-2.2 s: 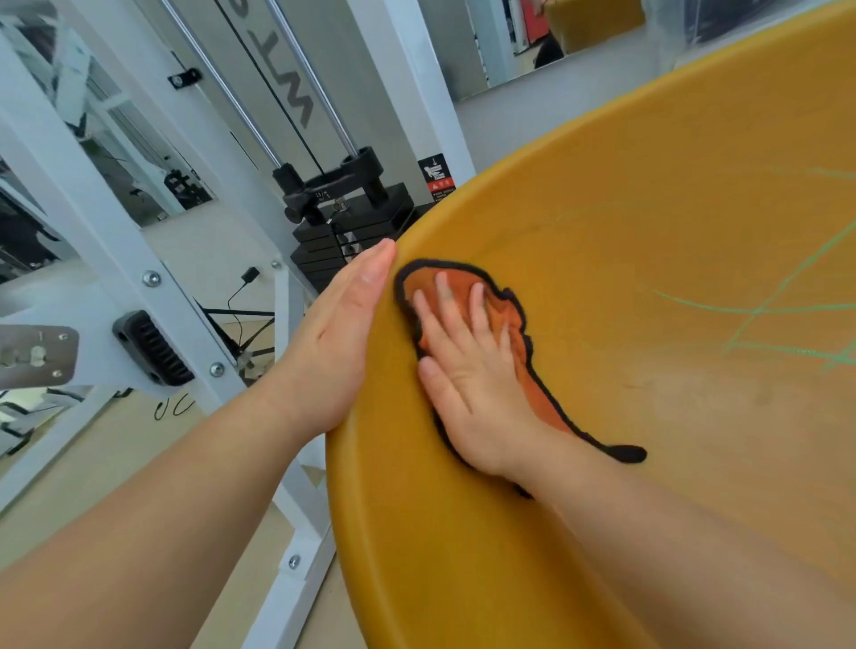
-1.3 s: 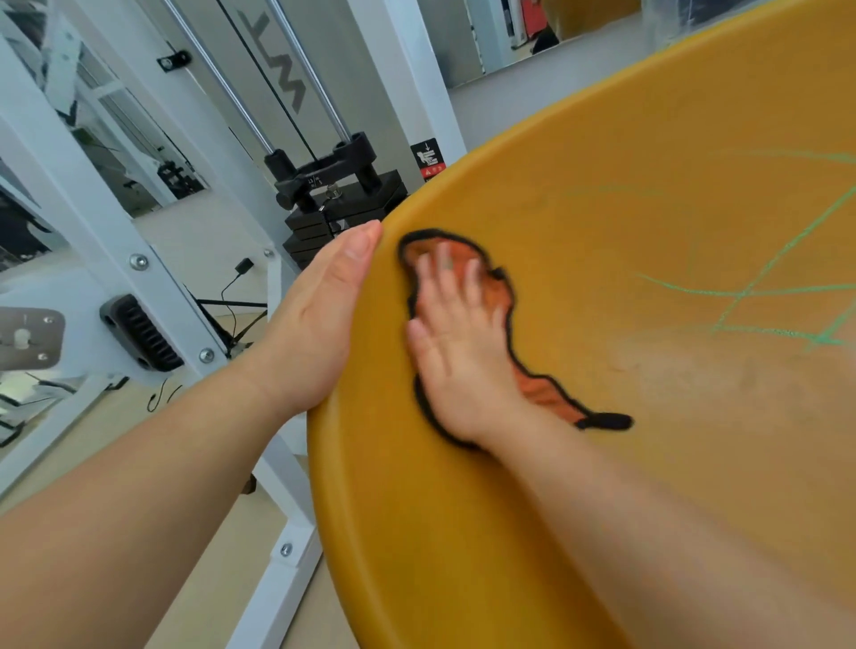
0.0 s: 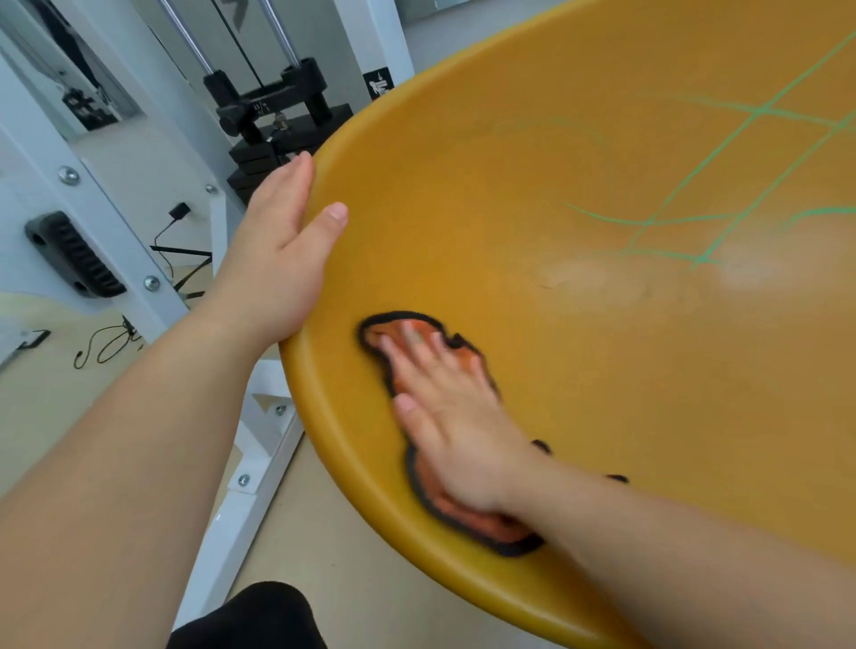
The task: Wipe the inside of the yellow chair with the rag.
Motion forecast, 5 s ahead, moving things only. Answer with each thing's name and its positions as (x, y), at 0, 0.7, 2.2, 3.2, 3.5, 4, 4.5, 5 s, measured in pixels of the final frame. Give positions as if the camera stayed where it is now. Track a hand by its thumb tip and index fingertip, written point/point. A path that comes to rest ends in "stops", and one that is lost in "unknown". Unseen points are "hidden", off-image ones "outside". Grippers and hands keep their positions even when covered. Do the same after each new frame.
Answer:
orange rag with black trim: (457, 431) (520, 429) (708, 250) (658, 175) (493, 195) (473, 197) (507, 186) (571, 170)
left hand: (330, 197)/(298, 146) (376, 240)/(326, 142) (520, 201)/(471, 36) (447, 206)/(446, 50) (468, 169)/(442, 52) (460, 50)/(460, 85) (459, 57)/(439, 69) (461, 46)/(442, 60)
right hand: (408, 383)/(395, 325) (471, 397)/(454, 344) (651, 232)/(695, 196) (618, 144)/(665, 109) (452, 215)/(445, 164) (429, 228)/(432, 168) (463, 213)/(484, 155) (533, 157)/(562, 104)

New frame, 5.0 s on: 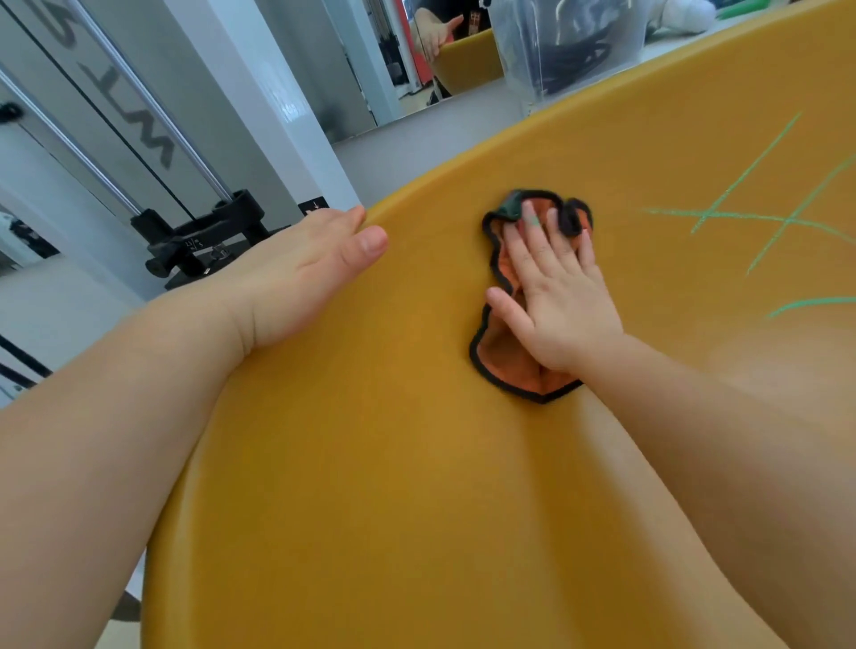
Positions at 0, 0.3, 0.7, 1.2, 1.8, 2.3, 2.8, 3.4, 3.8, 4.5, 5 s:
orange rag with black trim: (532, 294) (425, 387) (571, 340) (606, 347) (640, 392) (620, 600) outside outside outside outside outside
left hand: (376, 231)/(370, 206) (370, 240)/(364, 209) (377, 237)/(365, 205) (393, 249)/(366, 201) (383, 329)/(369, 197) (446, 356)/(422, 226) (784, 530)/(735, 425) outside/(810, 454) outside/(800, 447) outside/(708, 471) (808, 631)/(685, 479)
right hand: (488, 288)/(509, 226) (348, 470)/(351, 367) (509, 351)/(515, 297) (551, 383)/(541, 333) (576, 426)/(571, 363) outside/(531, 579) outside outside outside outside outside/(801, 545)

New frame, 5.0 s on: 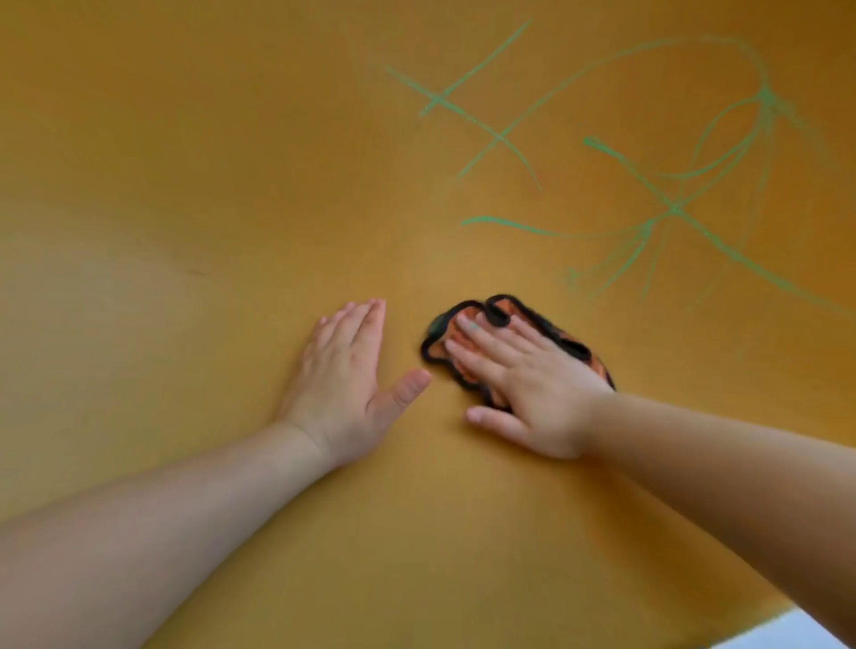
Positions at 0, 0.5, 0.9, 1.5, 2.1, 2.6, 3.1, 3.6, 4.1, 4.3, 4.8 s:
orange rag with black trim: (508, 355) (443, 391) (448, 271) (400, 322) (400, 325) (428, 300) (519, 264) (546, 119) (472, 107) (460, 136) (459, 210)
left hand: (430, 372)/(379, 303) (335, 310)/(292, 282) (316, 321)/(276, 267) (325, 316)/(279, 261) (342, 324)/(291, 268) (342, 329)/(301, 272) (378, 259)/(340, 169) (379, 261)/(339, 175) stops
right hand: (462, 415)/(447, 338) (411, 471)/(379, 389) (365, 301)/(386, 234) (354, 401)/(332, 321) (357, 386)/(335, 324) (369, 345)/(369, 279) (442, 296)/(455, 231) (454, 99)/(525, 50) (389, 116)/(438, 47) (421, 199)/(407, 125) (436, 195)/(437, 167)

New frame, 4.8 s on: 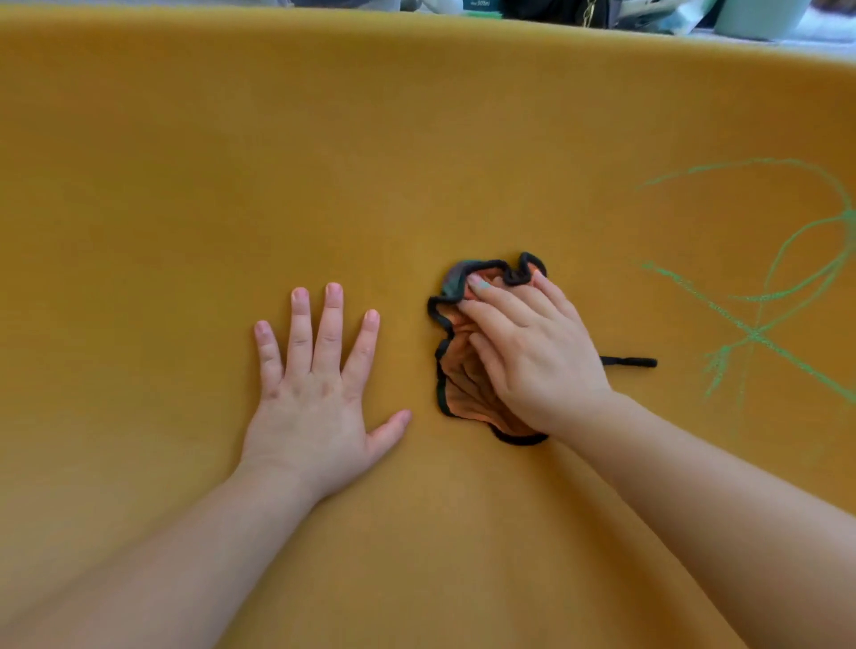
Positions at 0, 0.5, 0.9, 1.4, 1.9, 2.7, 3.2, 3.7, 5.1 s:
orange rag with black trim: (498, 345) (544, 262) (522, 301) (478, 324) (408, 197) (505, 301) (458, 511) outside outside
left hand: (405, 412)/(362, 313) (406, 411)/(362, 314) (405, 412)/(363, 317) (409, 412)/(363, 318) (314, 423)/(271, 311) (326, 415)/(272, 300) (322, 422)/(268, 313) (620, 499)/(568, 410) (637, 522)/(575, 424)
right hand: (471, 331)/(470, 298) (518, 234)/(578, 166) (479, 308)/(459, 251) (442, 327)/(420, 279) (345, 177)/(363, 98) (477, 321)/(439, 286) (418, 531)/(384, 469) outside/(604, 578) outside

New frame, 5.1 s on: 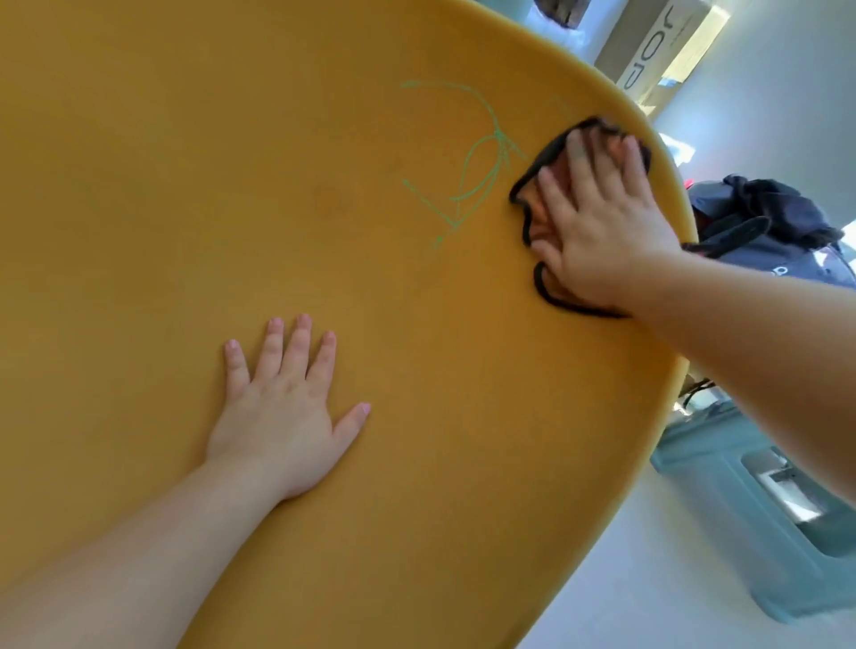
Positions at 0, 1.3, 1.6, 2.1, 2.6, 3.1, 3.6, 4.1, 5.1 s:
orange rag with black trim: (586, 217) (535, 210) (434, 140) (492, 133) (458, 353) (368, 352) (477, 273) (578, 276) (385, 261)
left hand: (368, 394)/(327, 324) (359, 366)/(331, 290) (331, 355)/(288, 278) (325, 361)/(272, 281) (285, 316)/(251, 259) (280, 312)/(246, 258) (291, 339)/(258, 276) (284, 346)/(261, 295) outside
right hand: (538, 236)/(556, 169) (489, 213)/(505, 151) (386, 134)/(409, 71) (453, 142)/(459, 83) (428, 370)/(396, 332) (326, 354)/(312, 309) (428, 274)/(447, 224) (539, 291)/(539, 244) (336, 246)/(361, 205)

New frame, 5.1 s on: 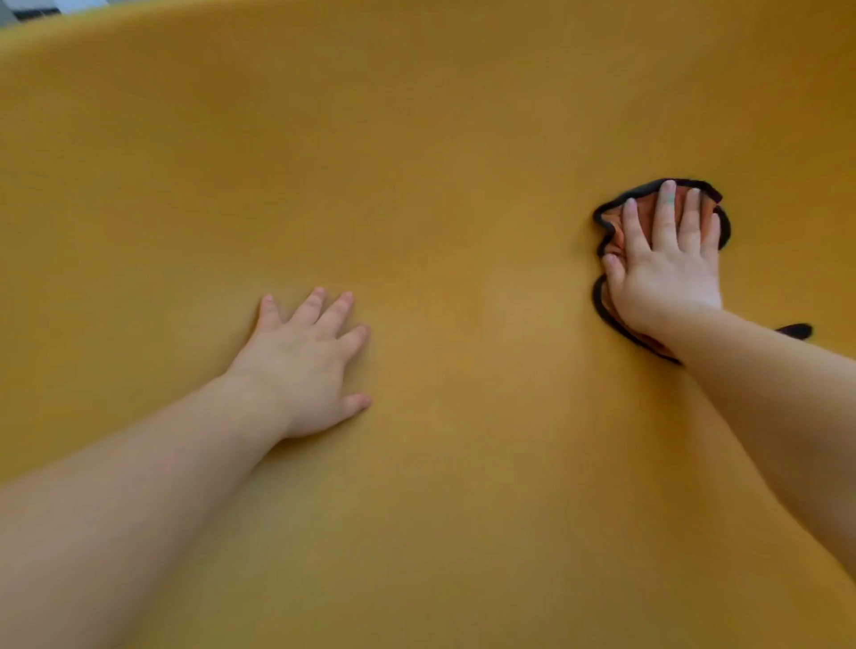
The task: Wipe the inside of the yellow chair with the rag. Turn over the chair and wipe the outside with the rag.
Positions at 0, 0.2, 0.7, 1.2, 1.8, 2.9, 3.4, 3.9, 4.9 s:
orange rag with black trim: (661, 261) (467, 290) (581, 321) (383, 512) (438, 541) (69, 478) (19, 374) outside hidden
yellow plastic chair: (455, 314) (455, 314) (455, 314) (455, 314) (455, 314) (455, 314) (539, 285) (669, 310) (819, 532)
left hand: (376, 393)/(368, 318) (310, 388)/(320, 313) (182, 424)/(202, 340) (291, 441)/(289, 391) (284, 475)/(289, 401) outside outside unknown
right hand: (609, 250)/(634, 206) (424, 289)/(452, 242) (538, 319)/(525, 276) (360, 541)/(328, 476) (390, 530)/(406, 460) (115, 401)/(100, 461) (68, 323)/(69, 277) outside/(76, 276) unknown

